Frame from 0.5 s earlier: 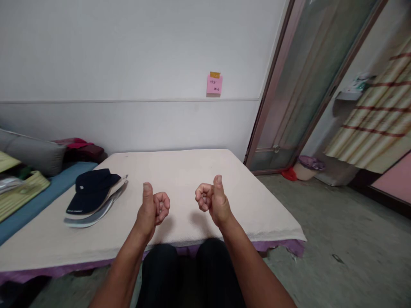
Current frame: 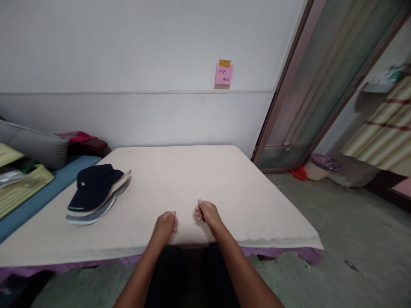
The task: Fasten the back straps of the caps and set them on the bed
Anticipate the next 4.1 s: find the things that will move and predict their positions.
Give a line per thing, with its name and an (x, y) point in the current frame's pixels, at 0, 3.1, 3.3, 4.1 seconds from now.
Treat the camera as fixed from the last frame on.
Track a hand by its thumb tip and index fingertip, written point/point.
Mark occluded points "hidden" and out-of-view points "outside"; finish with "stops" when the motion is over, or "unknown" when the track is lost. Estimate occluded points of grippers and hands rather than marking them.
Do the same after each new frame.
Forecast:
navy baseball cap: (95, 186) (222, 260) (205, 273) outside
right hand: (199, 198)/(195, 210) (224, 249)/(211, 233) outside/(218, 283) outside

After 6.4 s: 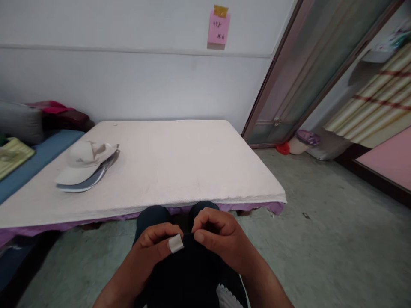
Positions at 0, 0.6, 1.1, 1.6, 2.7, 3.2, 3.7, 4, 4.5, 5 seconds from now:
navy baseball cap: (183, 272) (184, 277) (187, 278) (191, 279) (191, 275) (191, 275) (191, 277) (192, 277) (193, 274) (194, 272)
left hand: (181, 236)/(180, 233) (184, 240)/(180, 235) (187, 242)/(183, 237) (184, 243)/(183, 240) (188, 239)/(185, 234) (186, 240)/(184, 234) (183, 240)/(183, 234) (184, 238)/(184, 235) (188, 237)/(185, 235) (191, 238)/(188, 237)

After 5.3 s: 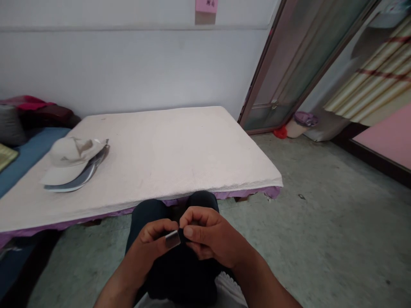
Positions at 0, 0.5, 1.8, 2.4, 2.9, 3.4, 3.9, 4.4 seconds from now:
navy baseball cap: (182, 271) (182, 275) (181, 270) (184, 270) (187, 271) (189, 277) (173, 276) (167, 282)
left hand: (180, 236)/(178, 234) (179, 237)/(179, 235) (181, 231)/(175, 232) (182, 232)/(179, 228) (184, 229)/(182, 223) (177, 235)/(176, 232) (165, 241)/(161, 239) (163, 241)/(164, 239)
right hand: (184, 230)/(185, 230) (183, 234)/(185, 236) (186, 226)/(185, 223) (193, 219)/(192, 217) (191, 222)/(190, 220) (187, 243)/(187, 234) (177, 239)/(184, 237) (168, 246)/(172, 246)

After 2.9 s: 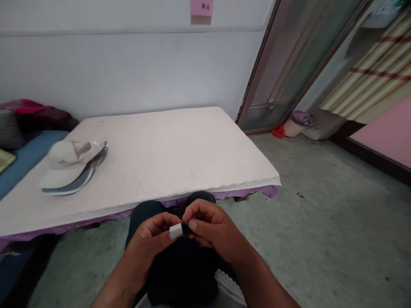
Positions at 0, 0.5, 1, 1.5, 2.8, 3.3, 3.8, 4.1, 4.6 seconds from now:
navy baseball cap: (183, 270) (185, 275) (168, 275) (163, 282) (171, 269) (172, 270) (173, 269) (175, 268) (176, 266)
left hand: (181, 229)/(180, 223) (173, 235)/(173, 232) (161, 241)/(157, 239) (160, 241)/(160, 239) (170, 235)/(168, 228) (174, 232)/(166, 229) (176, 235)/(172, 229) (182, 233)/(175, 229) (181, 221)/(177, 229)
right hand: (187, 222)/(187, 220) (182, 242)/(183, 233) (173, 238)/(179, 237) (164, 246)/(168, 246) (174, 234)/(178, 234) (177, 230)/(179, 230) (179, 227)/(178, 225) (183, 223)/(179, 222) (183, 223)/(183, 219)

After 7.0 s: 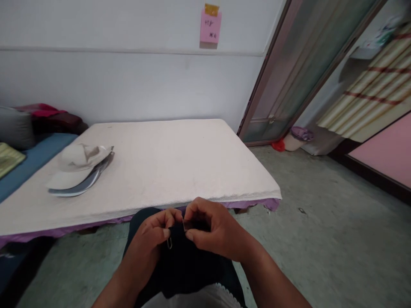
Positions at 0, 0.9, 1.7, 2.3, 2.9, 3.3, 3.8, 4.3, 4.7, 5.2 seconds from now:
navy baseball cap: (186, 265) (188, 263) (196, 253) (188, 268) (187, 264) (189, 260) (189, 258) (189, 261) (192, 261) (191, 257)
left hand: (173, 231)/(171, 233) (183, 220)/(174, 232) (174, 225)/(163, 236) (182, 231)/(166, 238) (178, 221)/(182, 225) (179, 218)/(180, 226) (168, 205)/(174, 226) (182, 223)/(172, 235) (182, 224)/(172, 234) (184, 226)/(172, 232)
right hand: (191, 233)/(189, 225) (190, 233)/(185, 221) (211, 202)/(208, 200) (178, 236)/(179, 228) (185, 225)/(186, 221) (185, 234)/(183, 222) (186, 233)/(183, 223) (185, 235)/(181, 224) (186, 235)/(182, 223) (185, 228)/(184, 221)

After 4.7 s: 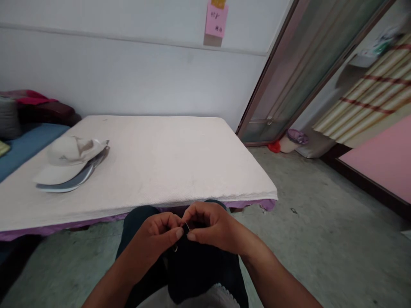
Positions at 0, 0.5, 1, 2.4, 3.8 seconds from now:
navy baseball cap: (195, 266) (195, 263) (194, 262) (192, 245) (163, 221)
left hand: (185, 227)/(173, 237) (187, 229)/(174, 234) (188, 232)/(178, 230) (164, 209)/(163, 212) (143, 185)/(151, 184)
right hand: (189, 238)/(185, 225) (189, 231)/(187, 223) (187, 236)/(187, 228) (213, 205)/(211, 204) (184, 264)/(177, 246)

